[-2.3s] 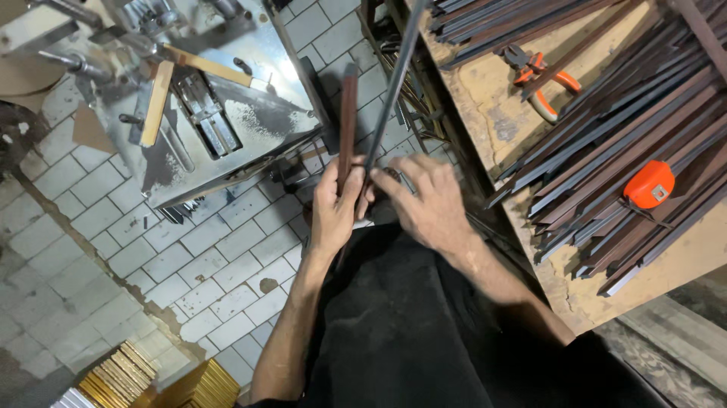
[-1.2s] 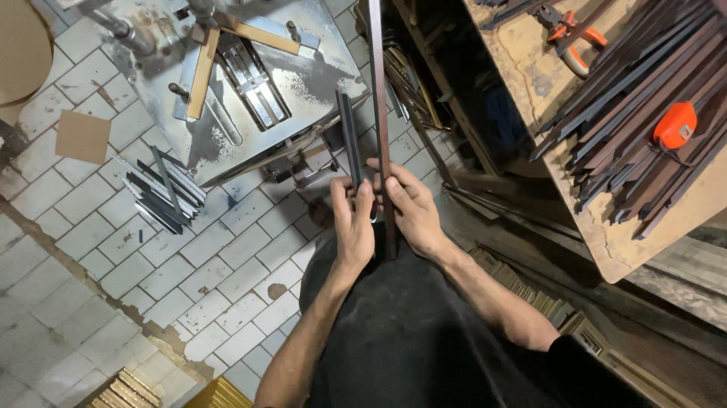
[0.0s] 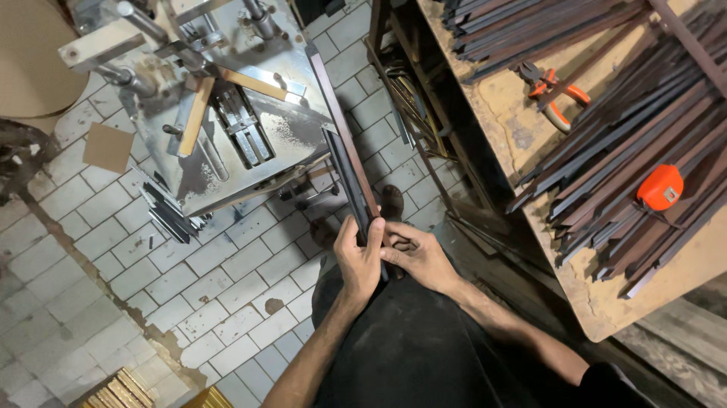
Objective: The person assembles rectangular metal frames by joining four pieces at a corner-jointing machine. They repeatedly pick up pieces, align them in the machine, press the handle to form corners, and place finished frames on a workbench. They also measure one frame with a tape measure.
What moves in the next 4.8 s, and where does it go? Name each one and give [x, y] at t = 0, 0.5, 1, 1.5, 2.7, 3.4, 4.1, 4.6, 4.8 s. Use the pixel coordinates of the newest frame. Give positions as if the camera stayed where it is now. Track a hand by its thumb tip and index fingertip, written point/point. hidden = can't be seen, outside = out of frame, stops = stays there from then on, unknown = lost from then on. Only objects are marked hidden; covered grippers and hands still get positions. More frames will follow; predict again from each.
short brown frame strip: [354, 204] [333, 209] [345, 203] [309, 198] [296, 212] [236, 233] [190, 179] [238, 181] [238, 176]
long brown frame strip: [346, 147] [320, 159] [335, 152] [339, 138] [359, 109] [432, 79] [380, 50] [338, 84] [306, 86]
left hand: [381, 220]/[376, 210] [357, 221]/[357, 211] [367, 218]/[367, 209] [336, 216]/[340, 207] [305, 232]/[322, 217] [252, 249]/[261, 232] [190, 198]/[180, 187] [240, 201]/[231, 188] [254, 202]/[246, 193]
right hand: [380, 252]/[375, 228] [366, 255]/[357, 231] [374, 251]/[367, 232] [385, 222]/[377, 202] [402, 197]/[387, 187] [415, 175]/[428, 141] [373, 118]/[391, 79] [359, 157]/[357, 138] [343, 166]/[346, 136]

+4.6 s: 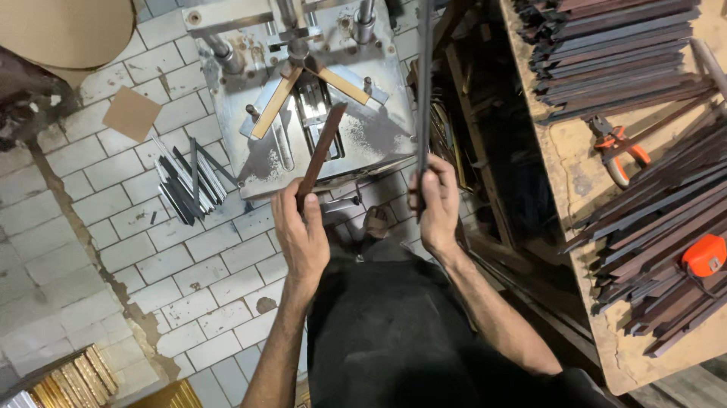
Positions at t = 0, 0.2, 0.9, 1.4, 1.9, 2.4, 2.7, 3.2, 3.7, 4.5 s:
short brown frame strip: [310, 176] [309, 171] [293, 220] [279, 205] [262, 153] [265, 148] stops
long brown frame strip: [424, 102] [397, 99] [433, 107] [484, 127] [398, 147] [397, 131] [397, 133] [403, 136] [393, 132] [394, 132]
left hand: [309, 195]/[301, 181] [321, 199]/[311, 188] [295, 223]/[277, 208] [285, 212]/[269, 194] [270, 160]/[263, 138] [279, 142]/[271, 123] [285, 137]/[273, 124] [294, 121]/[280, 108] [294, 121]/[281, 109] [292, 130]/[282, 118]
right hand: [428, 175]/[427, 156] [414, 181]/[419, 152] [458, 184]/[459, 163] [482, 151]/[481, 134] [424, 173]/[414, 148] [407, 146]/[401, 128] [404, 147]/[403, 130] [382, 129]/[378, 111] [365, 120]/[363, 101] [361, 120]/[367, 107]

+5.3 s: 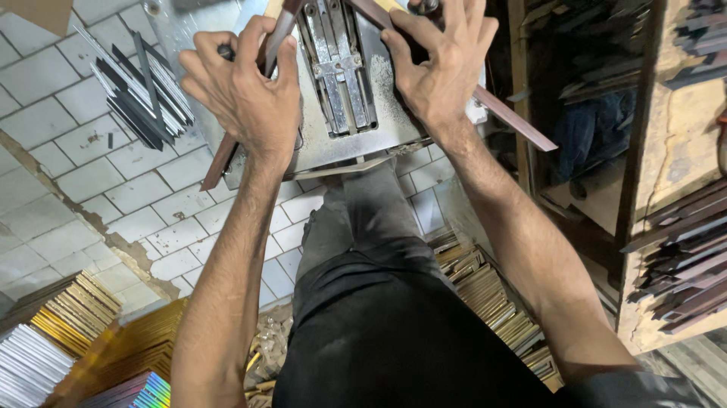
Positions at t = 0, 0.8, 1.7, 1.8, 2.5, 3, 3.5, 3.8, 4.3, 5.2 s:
short brown frame strip: [252, 91] [259, 93] [322, 260] [343, 263] hidden hidden hidden hidden hidden hidden
long brown frame strip: [445, 70] [442, 69] [420, 196] [450, 192] outside outside stops
long brown frame strip: hidden hidden hidden hidden hidden [720, 32] outside outside outside outside
left hand: [291, 41]/[272, 30] [297, 51]/[276, 38] [315, 156]/[314, 138] [335, 156]/[332, 137] [672, 95]/[706, 51] [628, 61]/[644, 45] [631, 76]/[631, 63] [637, 188]/[640, 171] [615, 211]/[603, 190] [672, 158]/[672, 137]
right hand: [390, 37]/[399, 13] [384, 44]/[396, 25] [517, 239]/[538, 214] [559, 238]/[579, 213] outside outside outside outside outside outside

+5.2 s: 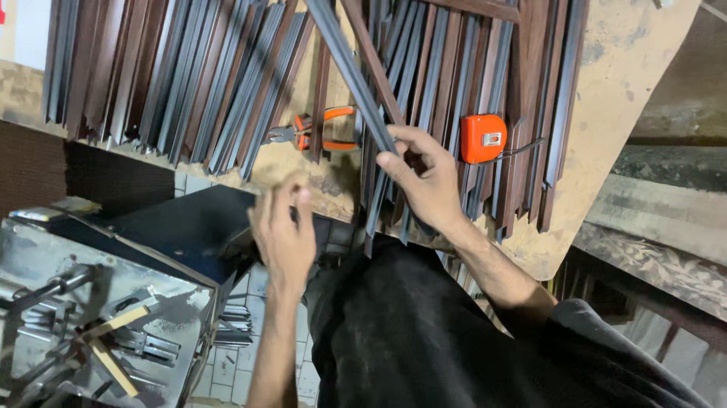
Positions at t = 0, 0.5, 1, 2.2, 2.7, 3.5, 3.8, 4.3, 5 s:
long brown frame strip: [358, 85] [381, 122] [385, 123] [161, 256] [174, 325] [241, 289] [245, 283] [244, 278] [259, 228]
short brown frame strip: [276, 91] [276, 91] [254, 86] [213, 382] outside outside outside outside outside
left hand: [305, 192]/[299, 175] [262, 149]/[243, 142] [248, 153]/[233, 140] [247, 347]/[253, 336] [238, 395]/[223, 388] outside outside [175, 396]/[165, 390] [204, 380]/[197, 372]
right hand: [382, 158]/[385, 130] [388, 158]/[378, 134] [392, 158]/[379, 141] [202, 327]/[180, 293] outside/[160, 367] [227, 337]/[196, 348] [221, 334]/[202, 317] [237, 314]/[204, 310] [214, 271]/[211, 262]

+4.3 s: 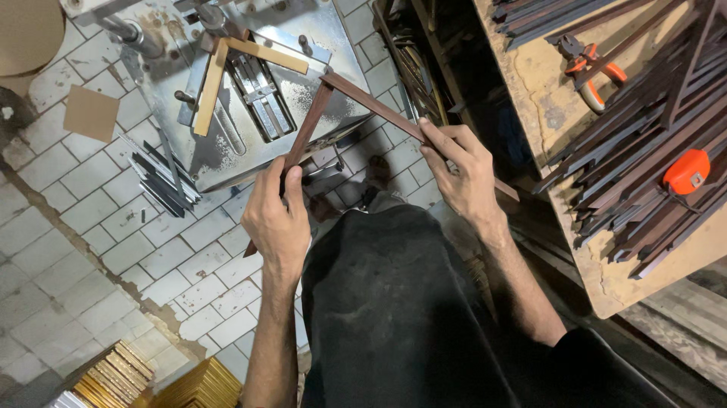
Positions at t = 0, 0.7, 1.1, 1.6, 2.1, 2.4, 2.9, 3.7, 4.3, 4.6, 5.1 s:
long brown frame strip: [420, 134] [480, 108] [467, 117] [469, 134] [457, 136] [451, 139] [418, 157] [359, 100] stops
short brown frame strip: [289, 168] [326, 169] [361, 198] [353, 198] [358, 197] [353, 195] [279, 162] [215, 135] stops
left hand: [297, 168]/[282, 158] [338, 178]/[323, 169] [374, 199]/[359, 191] [365, 204]/[348, 191] [369, 202]/[353, 190] [368, 199]/[350, 186] [297, 161]/[281, 155] [230, 137]/[217, 116] [228, 130]/[214, 107] [235, 112]/[211, 97] [235, 108]/[214, 98]
right hand: [420, 150]/[421, 119] [481, 95]/[484, 87] [458, 113]/[452, 109] [472, 124]/[494, 103] [477, 133]/[513, 108] [444, 143]/[465, 116] [404, 166]/[397, 146] [346, 106]/[336, 86] [331, 93]/[323, 76] [331, 91]/[335, 85] [328, 87]/[326, 76]

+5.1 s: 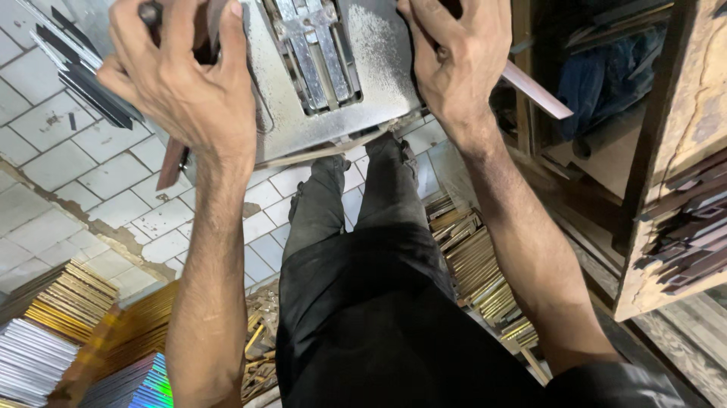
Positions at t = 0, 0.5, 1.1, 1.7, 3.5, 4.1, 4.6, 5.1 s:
long brown frame strip: hidden hidden hidden hidden hidden [426, 203] [421, 198] [434, 190]
long brown frame strip: [460, 34] [457, 31] [436, 21] [452, 19] [187, 114] [179, 86] [187, 95] [186, 91]
short brown frame strip: [199, 59] [201, 55] [209, 57] [197, 34] [290, 299] [262, 279] [259, 285] [246, 283]
left hand: [239, 17]/outside [244, 5]/outside [249, 17]/[219, 1] [223, 6]/outside [184, 234]/[165, 225] [166, 194]/[156, 162] [187, 165]/[173, 136] [241, 24]/outside
right hand: [406, 4]/outside [401, 5]/outside [393, 8]/outside [432, 52]/outside unknown

